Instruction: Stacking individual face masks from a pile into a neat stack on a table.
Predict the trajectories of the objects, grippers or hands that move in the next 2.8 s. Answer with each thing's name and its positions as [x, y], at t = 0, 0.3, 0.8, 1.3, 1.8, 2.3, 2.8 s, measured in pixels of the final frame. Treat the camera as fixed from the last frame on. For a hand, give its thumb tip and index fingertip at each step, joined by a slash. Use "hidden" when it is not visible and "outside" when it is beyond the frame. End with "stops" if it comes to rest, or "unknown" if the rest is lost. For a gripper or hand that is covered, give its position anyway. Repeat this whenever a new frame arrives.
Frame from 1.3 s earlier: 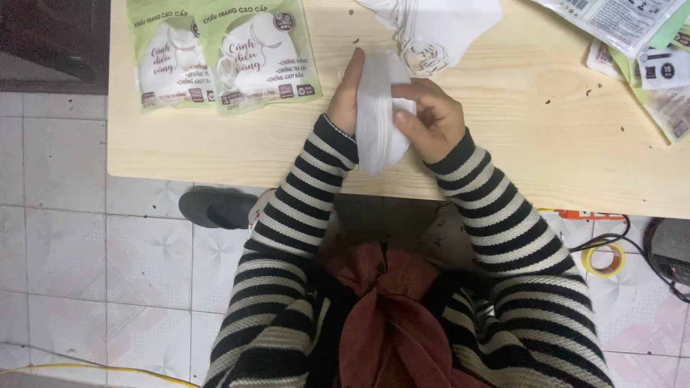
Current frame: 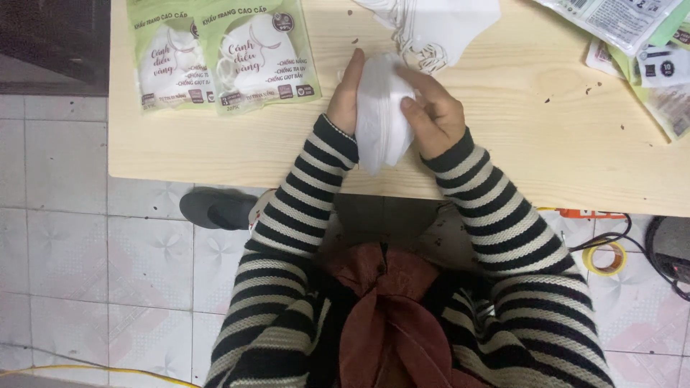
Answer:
left hand: [359, 48]/[380, 78] [361, 49]/[378, 77] [359, 52]/[371, 67] [359, 49]/[387, 73] [360, 47]/[390, 74] [360, 49]/[385, 75] [366, 49]/[381, 75]
right hand: [403, 99]/[396, 71] [395, 110]/[390, 86] [401, 101]/[394, 78] [397, 106]/[392, 81] [393, 111]/[389, 82] [398, 107]/[388, 86] [395, 104]/[418, 46]

